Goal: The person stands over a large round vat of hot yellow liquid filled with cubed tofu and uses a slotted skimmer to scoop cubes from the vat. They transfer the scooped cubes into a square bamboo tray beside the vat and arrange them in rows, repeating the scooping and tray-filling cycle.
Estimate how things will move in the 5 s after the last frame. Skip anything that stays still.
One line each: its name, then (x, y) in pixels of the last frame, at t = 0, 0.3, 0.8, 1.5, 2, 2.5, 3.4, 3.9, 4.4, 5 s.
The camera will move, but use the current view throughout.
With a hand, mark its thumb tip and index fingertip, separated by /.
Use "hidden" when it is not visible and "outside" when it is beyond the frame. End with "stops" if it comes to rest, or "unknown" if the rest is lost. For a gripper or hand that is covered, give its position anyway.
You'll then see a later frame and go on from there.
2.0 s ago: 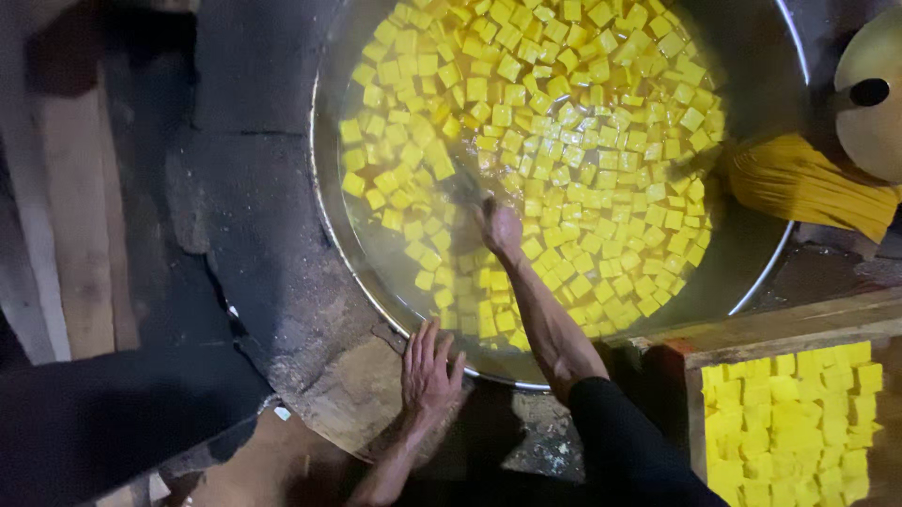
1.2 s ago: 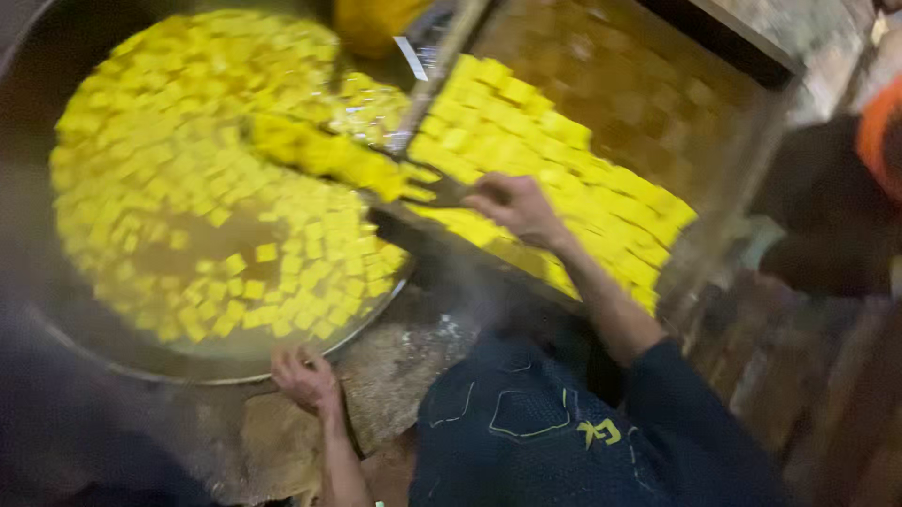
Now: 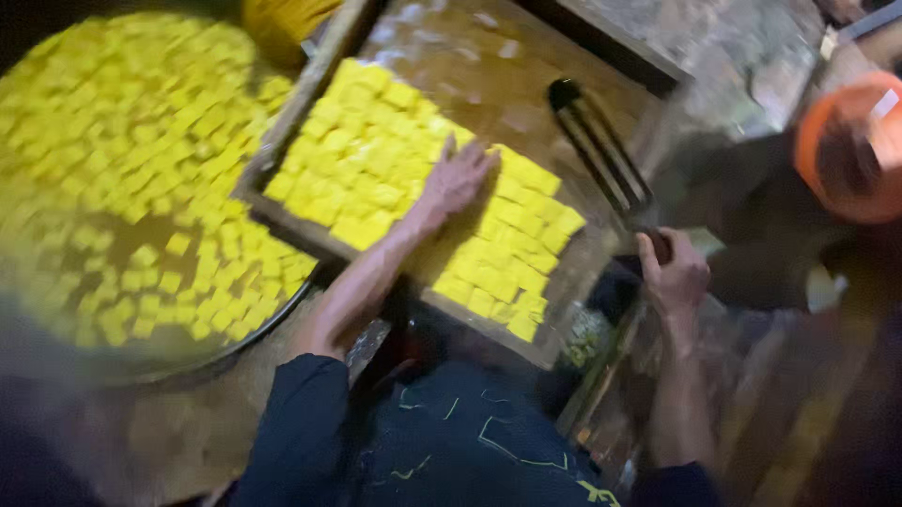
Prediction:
black slotted skimmer: (615, 172) (362, 197) (198, 238) (88, 198) (342, 158) (647, 232) (664, 244) (291, 220) (204, 252) (122, 248)
pair of yellow tofu cubes: hidden hidden hidden outside (274, 111) (601, 181) (583, 205) (579, 187) stops
left hand: (486, 176)/(507, 143) (293, 239)/(278, 221) (241, 324)/(212, 323) (254, 335)/(232, 333) (230, 345)/(209, 346) (260, 225)/(250, 214) (555, 211)/(573, 192) (211, 303)/(191, 301) (225, 313)/(206, 313) (226, 317)/(209, 317)
right hand: (641, 236)/(656, 232) (404, 227)/(404, 224) (206, 246)/(235, 251) (125, 216)/(147, 223) (409, 208)/(410, 206) (679, 271)/(702, 272) (684, 316)/(694, 314) (360, 256)/(358, 253) (224, 257)/(255, 253) (114, 251)/(143, 241)

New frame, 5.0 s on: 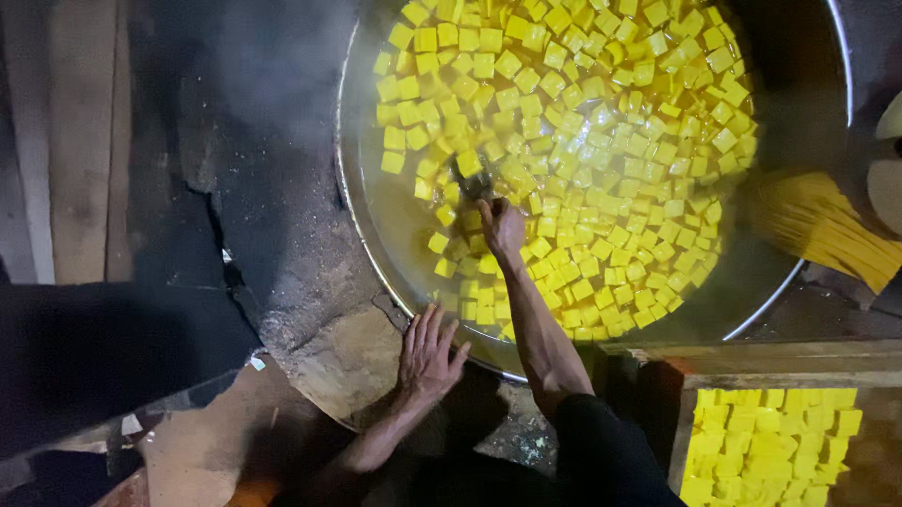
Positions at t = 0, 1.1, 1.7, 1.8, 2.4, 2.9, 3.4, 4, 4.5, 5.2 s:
black slotted skimmer: (474, 186) (517, 233) outside (829, 506) (842, 502) outside (858, 471) (530, 284) (524, 182) (570, 224)
row of yellow tofu cubes: hidden (512, 195) (874, 500) (879, 494) (861, 472) (853, 483) (856, 471) (860, 456) stops
row of yellow tofu cubes: hidden hidden hidden hidden hidden hidden hidden hidden (508, 157) (561, 171)
left hand: (470, 342)/(454, 315) (463, 345)/(454, 326) (473, 347)/(469, 333) (505, 344)/(505, 334) (785, 424)/(811, 415) (818, 408)/(891, 437) (512, 337)/(521, 314) (472, 337)/(458, 308) (467, 345)/(457, 319) (448, 327)/(444, 306)
right hand: (471, 187)/(487, 195) (521, 277)/(530, 272) outside outside outside outside outside (536, 317)/(535, 327) (528, 211)/(536, 212) (603, 302)/(585, 293)

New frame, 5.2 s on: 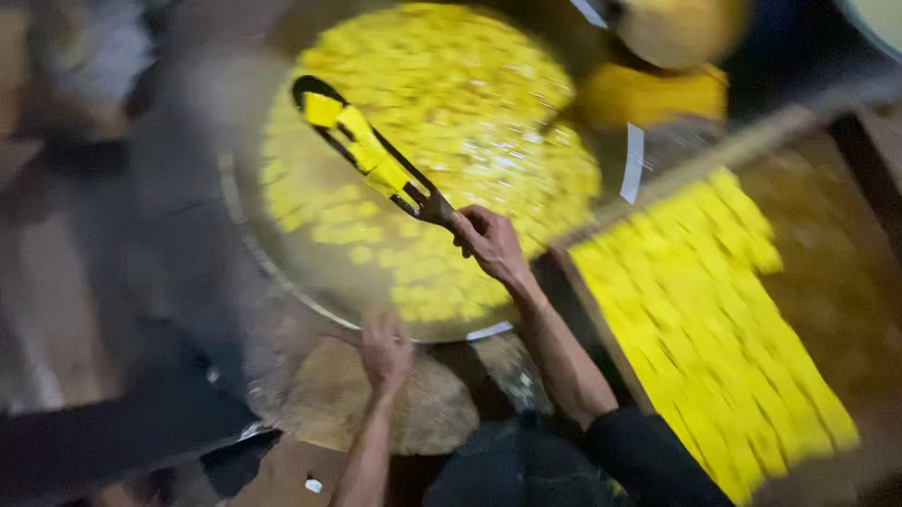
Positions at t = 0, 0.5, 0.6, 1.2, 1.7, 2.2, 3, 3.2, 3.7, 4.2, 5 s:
black slotted skimmer: (395, 176) (789, 329) (810, 338) (828, 364) outside outside (478, 237) (446, 241) (411, 196) (747, 327) (865, 377)
row of yellow tofu cubes: (359, 145) (771, 292) (792, 301) (762, 311) hidden hidden hidden hidden hidden hidden hidden
yellow tofu cube: hidden hidden hidden hidden hidden hidden hidden hidden (388, 149) (758, 249) (743, 258)
left hand: (401, 321)/(391, 308) (423, 325)/(417, 314) (440, 317)/(436, 306) (722, 290)/(737, 271) (715, 309)/(735, 303) outside (433, 306)/(411, 290) (441, 308)/(419, 295) (430, 318)/(413, 306) (580, 282)/(577, 259) (734, 257)/(745, 241)
right hand: (452, 215)/(449, 221) (822, 398)/(825, 395) (838, 407)/(844, 404) (838, 442)/(863, 443) outside outside (524, 300)/(521, 297) (462, 262)/(475, 275) (431, 230)/(434, 233) (752, 418)/(754, 412) (857, 463)/(869, 447)

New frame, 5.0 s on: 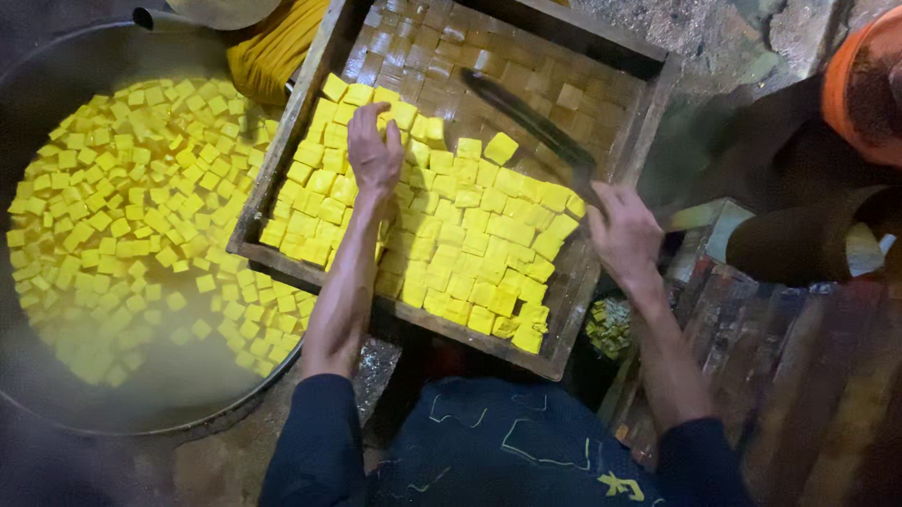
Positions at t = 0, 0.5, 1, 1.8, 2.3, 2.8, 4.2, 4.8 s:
black slotted skimmer: (547, 137) (554, 179) (486, 142) (216, 310) (214, 288) (163, 307) (600, 170) (674, 189)
row of yellow tofu cubes: hidden hidden hidden hidden hidden (124, 306) (552, 159) (558, 159)
left hand: (396, 120)/(388, 102) (458, 126)/(474, 105) (357, 235)/(348, 224) (252, 358)/(238, 361) (267, 359)/(254, 360) (268, 362)/(257, 365) (303, 238)/(294, 229) (546, 151)/(546, 139)
right hand: (591, 208)/(592, 187) (610, 244)/(612, 223) (506, 236)/(500, 247) (221, 315)/(254, 324) (218, 295)/(245, 286) (163, 317)/(193, 312) (665, 228)/(664, 204) (741, 261)/(750, 228)

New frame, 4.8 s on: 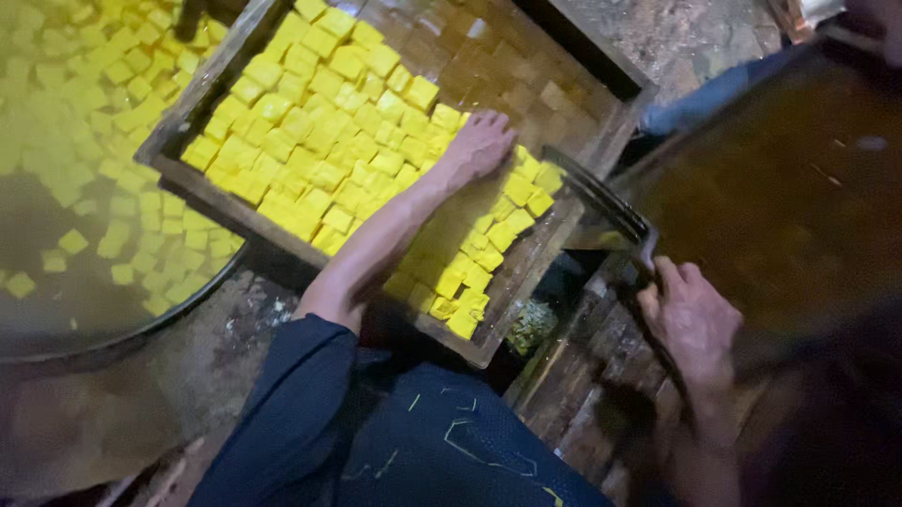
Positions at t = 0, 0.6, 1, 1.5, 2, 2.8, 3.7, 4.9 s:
black slotted skimmer: (615, 214) (609, 82) (166, 161) (119, 187) outside (374, 54) (416, 40) (74, 148)
row of yellow tofu cubes: hidden hidden hidden hidden outside (329, 3) (361, 24) hidden
left hand: (510, 148)/(512, 136) (515, 171)/(518, 170) (73, 294)/(43, 288) (114, 299)/(83, 298) (123, 309)/(101, 308) (242, 216)/(217, 198) (301, 187)/(282, 162) (162, 306)/(140, 303)
right hand: (653, 290)/(666, 263) (577, 197)/(580, 178) (222, 203)/(230, 198) (131, 199)/(175, 206) outside/(24, 167) (418, 94)/(432, 107) (450, 84)/(464, 79) (92, 163)/(133, 164)

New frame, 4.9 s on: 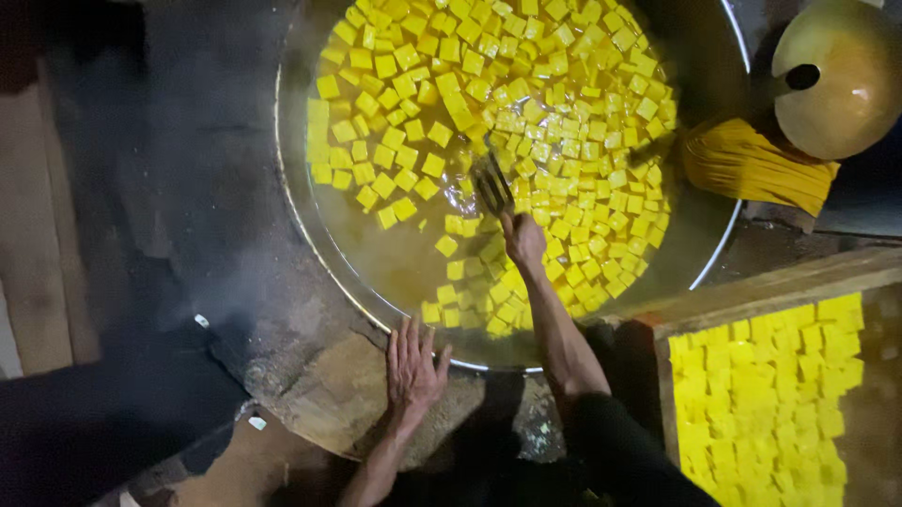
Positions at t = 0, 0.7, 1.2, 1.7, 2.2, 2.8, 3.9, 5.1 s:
black slotted skimmer: (490, 180) (449, 126) (563, 125) (841, 479) (831, 466) outside outside (438, 187)
cluster of yellow tofu cubes: hidden (449, 92) (572, 53) (856, 437) (807, 399) (827, 432) hidden hidden
left hand: (448, 349)/(428, 326) (438, 353)/(424, 334) (426, 340)/(412, 319) (423, 350)/(412, 320) (644, 400)/(655, 393) (844, 466)/(860, 472) (696, 451)/(710, 432) (446, 347)/(427, 324)
right hand: (495, 204)/(509, 219) (454, 144)/(462, 159) (570, 205)/(556, 206) outside outside outside outside (448, 209)/(454, 217)

